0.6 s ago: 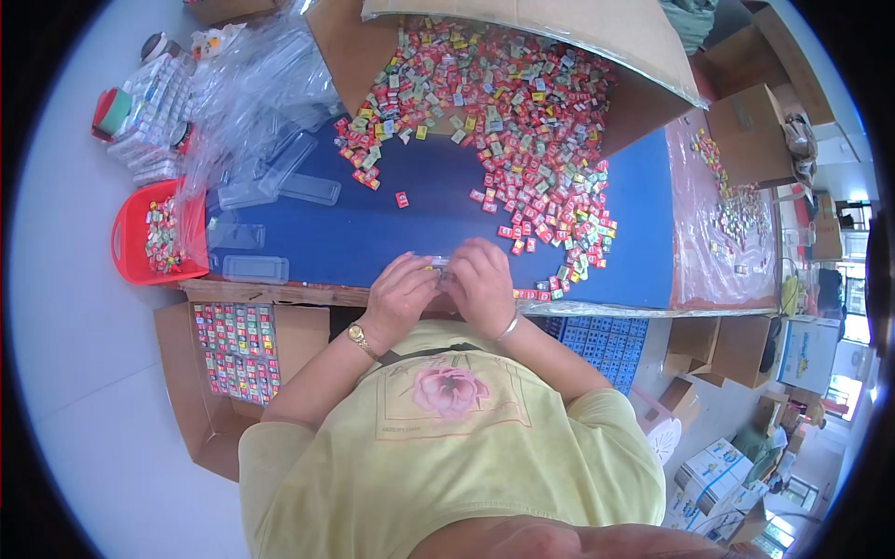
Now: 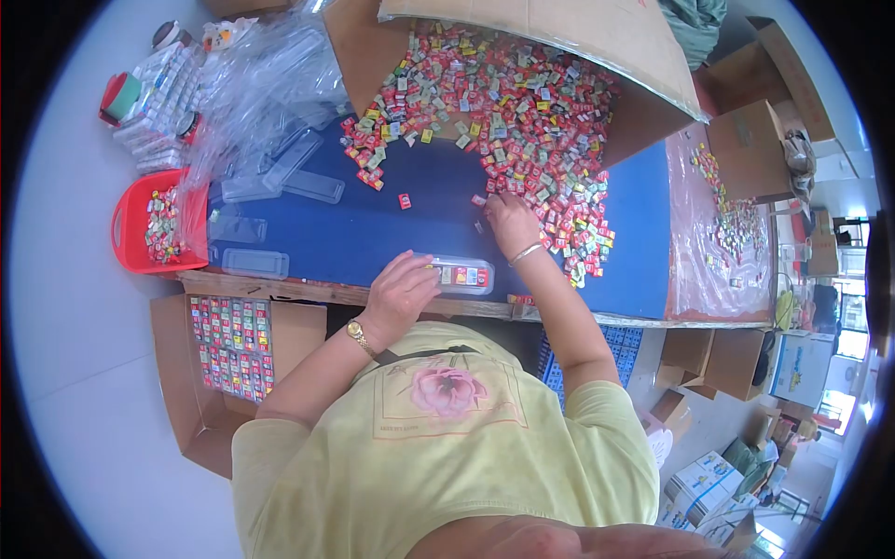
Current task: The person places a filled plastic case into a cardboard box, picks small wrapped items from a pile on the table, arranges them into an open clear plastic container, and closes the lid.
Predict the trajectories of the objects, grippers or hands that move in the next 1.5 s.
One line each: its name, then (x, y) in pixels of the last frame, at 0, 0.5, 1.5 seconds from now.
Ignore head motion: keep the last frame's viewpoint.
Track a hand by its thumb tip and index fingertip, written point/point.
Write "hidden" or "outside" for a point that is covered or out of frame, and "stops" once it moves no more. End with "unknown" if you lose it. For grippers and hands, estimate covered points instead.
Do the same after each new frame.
small red wrapped item: (480, 201) (453, 257) (462, 276)
left hand: (435, 291)/(435, 282) (434, 292)/(434, 283) (423, 289)/(444, 247)
right hand: (489, 216)/(491, 205) (455, 267)/(457, 258) (467, 297)/(464, 254)

